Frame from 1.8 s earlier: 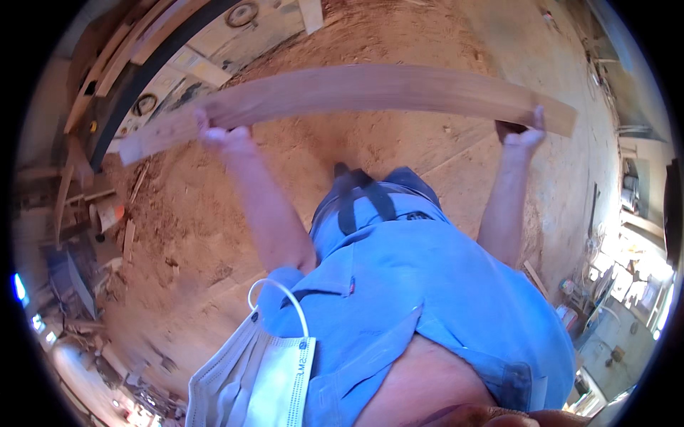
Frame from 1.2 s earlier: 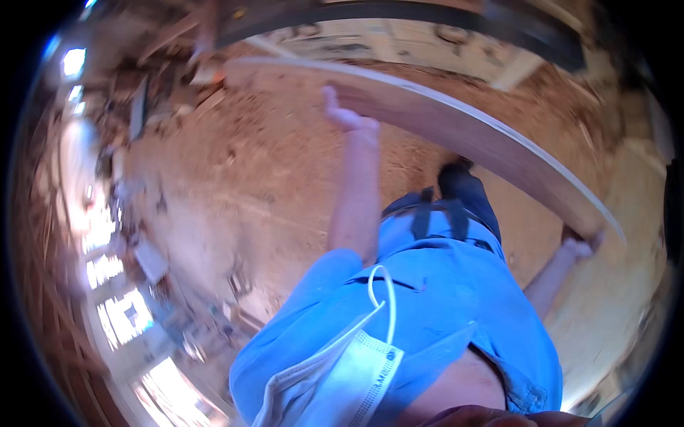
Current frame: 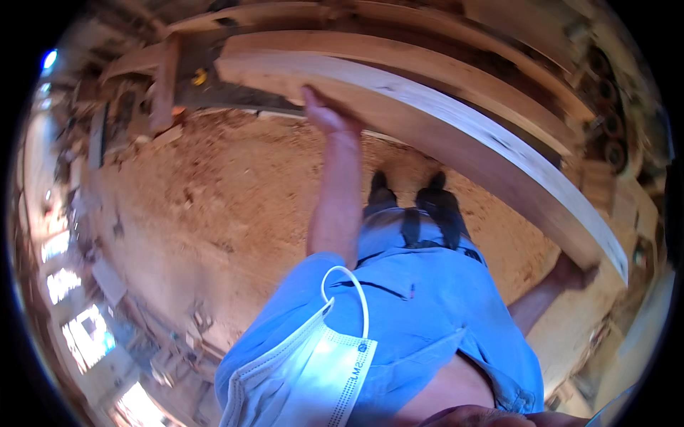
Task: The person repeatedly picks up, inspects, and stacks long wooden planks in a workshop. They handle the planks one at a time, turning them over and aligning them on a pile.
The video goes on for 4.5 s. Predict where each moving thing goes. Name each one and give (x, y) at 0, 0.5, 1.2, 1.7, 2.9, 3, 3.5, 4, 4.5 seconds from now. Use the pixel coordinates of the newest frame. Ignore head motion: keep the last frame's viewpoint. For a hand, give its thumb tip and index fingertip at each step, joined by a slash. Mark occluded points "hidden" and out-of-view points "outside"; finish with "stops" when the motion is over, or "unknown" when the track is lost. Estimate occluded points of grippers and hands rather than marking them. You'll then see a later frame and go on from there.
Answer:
long plain wooden plank: (454, 130) (469, 99) (498, 81) (454, 81) (440, 52) (446, 38) (456, 79) (434, 83) (426, 96)
short wooden board with black marks: hidden (403, 114) (399, 118) (383, 114) (375, 122) (374, 125) (378, 135) (380, 129) (385, 125)
left hand: (303, 89)/(321, 68) (347, 65)/(354, 60) (479, 152)/(491, 136) (447, 164)/(460, 139) (417, 167)/(444, 142) (418, 170)/(444, 149) (404, 173)/(432, 157) (409, 163)/(434, 149) (415, 161)/(438, 138)
right hand: (596, 274)/(600, 240) (618, 201)/(610, 179) (607, 177)/(599, 164) (596, 176)/(584, 167) (621, 200)/(615, 183) (627, 217)/(622, 199) (589, 193)/(584, 178) (563, 155)/(558, 152) (536, 203)/(533, 203)

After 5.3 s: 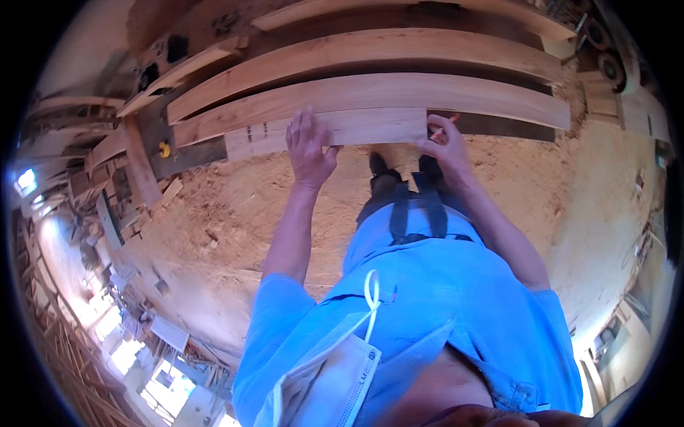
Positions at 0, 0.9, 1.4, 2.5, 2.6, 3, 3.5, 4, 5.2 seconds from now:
long plain wooden plank: (363, 91) (363, 91) (382, 79) (344, 122) (348, 127) (331, 133) (394, 111) (412, 102) (396, 104)
long knotted plank with black marks: (358, 47) (358, 47) (358, 47) (351, 37) (353, 38) (355, 38) (396, 37) (420, 44) (406, 51)
short wooden board with black marks: (326, 128) (323, 126) (321, 110) stops
left hand: (337, 146)/(330, 125) (331, 136)/(331, 107) (342, 113)/(325, 89) (383, 59)/(370, 42) (384, 61)/(371, 44) (379, 60)/(371, 44) (373, 55)/(365, 43) (372, 54)/(362, 42) (370, 65)/(363, 45)
right hand: (418, 142)/(426, 118) (560, 114)/(560, 117) (558, 88)/(566, 90) (556, 74)/(563, 85) (557, 76)/(565, 86) (559, 79)/(565, 89) (555, 75)/(562, 80) (553, 77)/(562, 83) (548, 77)/(557, 84)

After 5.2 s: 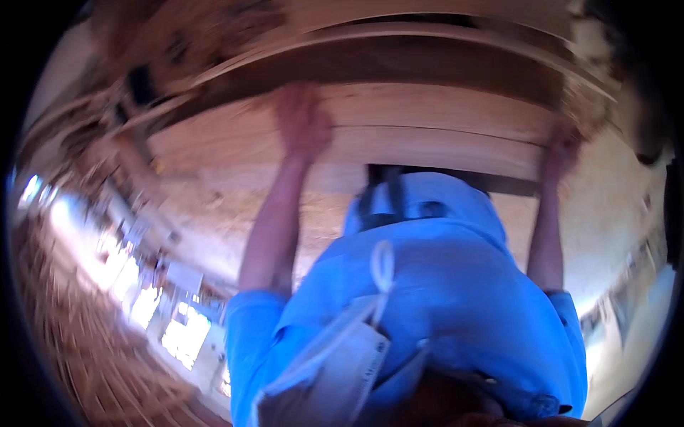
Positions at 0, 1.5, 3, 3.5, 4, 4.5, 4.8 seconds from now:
long plain wooden plank: (358, 144) (332, 138) stops
long knotted plank with black marks: (361, 106) (360, 75) (352, 107) (360, 95) (353, 90) (342, 81) (332, 80)
left hand: (325, 111)/(316, 85) (323, 92)/(315, 71) (159, 141)/(156, 139) (151, 139)/(151, 137) (152, 136)/(151, 131) (160, 133)/(156, 130) (159, 134)/(156, 133)
right hand: (559, 124)/(569, 129) (414, 142)/(433, 126) (566, 137)/(571, 136) (577, 122)/(580, 139) (579, 111)/(586, 124) stops

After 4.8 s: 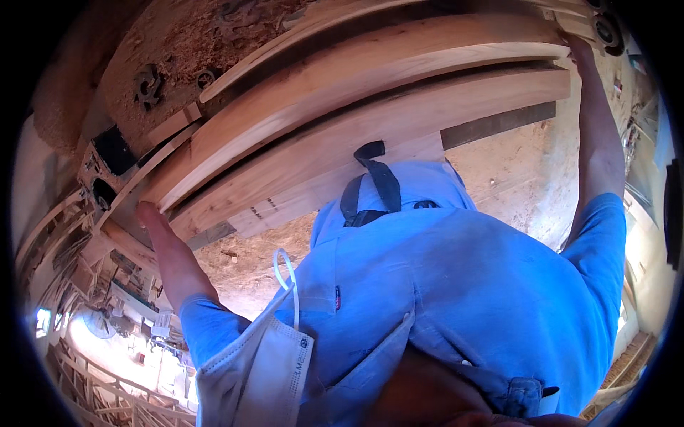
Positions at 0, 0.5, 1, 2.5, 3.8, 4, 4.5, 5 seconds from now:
long knotted plank with black marks: (342, 73) (324, 88) (330, 85) (379, 106) (390, 109) (384, 110) (355, 109) (355, 104)
left hand: (152, 209)/(148, 210) (157, 196)/(148, 198) (157, 203)/(157, 208) (146, 237)/(144, 227) (151, 217)/(146, 214) (150, 219)/(145, 216) (149, 226)/(144, 224) (155, 218)/(145, 214)
right hand: (556, 30)/(560, 39) (572, 36)/(564, 34) (567, 38)/(566, 42) (595, 77)/(592, 71) (550, 105)/(548, 108) (539, 105)/(538, 109) (499, 108)/(500, 109) (491, 106)/(490, 104)

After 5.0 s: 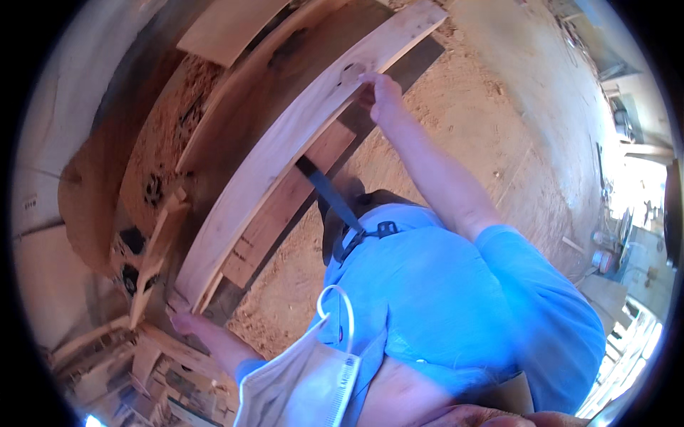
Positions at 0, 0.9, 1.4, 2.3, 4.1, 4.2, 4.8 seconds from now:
long knotted plank with black marks: (281, 147) (246, 197) (239, 214) (257, 185) (260, 253) (259, 254) (253, 269)
left hand: (178, 306)/(170, 305) (174, 314)/(173, 320) (180, 313)/(166, 312) (200, 316)/(179, 277) (233, 325)/(236, 297) (232, 325)/(235, 299) (232, 340)/(238, 319)
right hand: (362, 76)/(364, 77) (377, 62)/(368, 65) (400, 172)/(399, 174) (349, 303)/(353, 293) (242, 323)/(249, 309) (242, 324)/(248, 311) (239, 328)/(243, 314)

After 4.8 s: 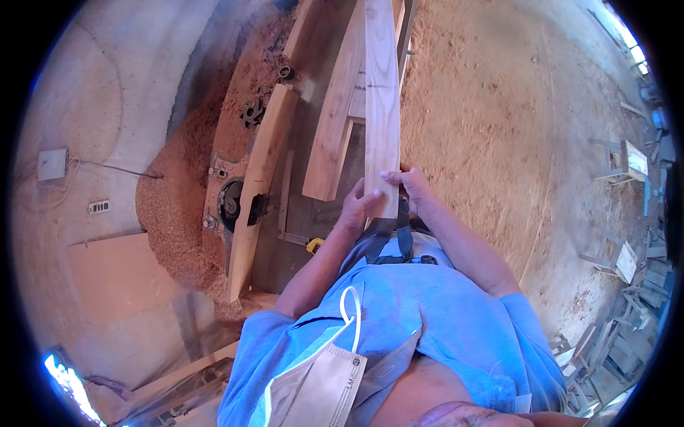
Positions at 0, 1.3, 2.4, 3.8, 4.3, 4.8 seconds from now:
long plain wooden plank: (344, 73) (326, 52) (313, 80) (319, 74) (328, 49) (329, 54)
long knotted plank with black marks: (382, 64) (403, 46) (398, 53) (403, 61) (406, 55) (398, 55)
left hand: (380, 193)/(380, 179) (338, 184)/(315, 157) (312, 179)/(299, 155) (332, 181)/(309, 154) (330, 182)/(306, 154) (315, 180)/(296, 153)
right hand: (385, 175)/(384, 169) (437, 175)/(403, 169) (439, 165)/(407, 162) (429, 178)/(399, 171) (428, 179)/(401, 174) (426, 174)/(391, 171)

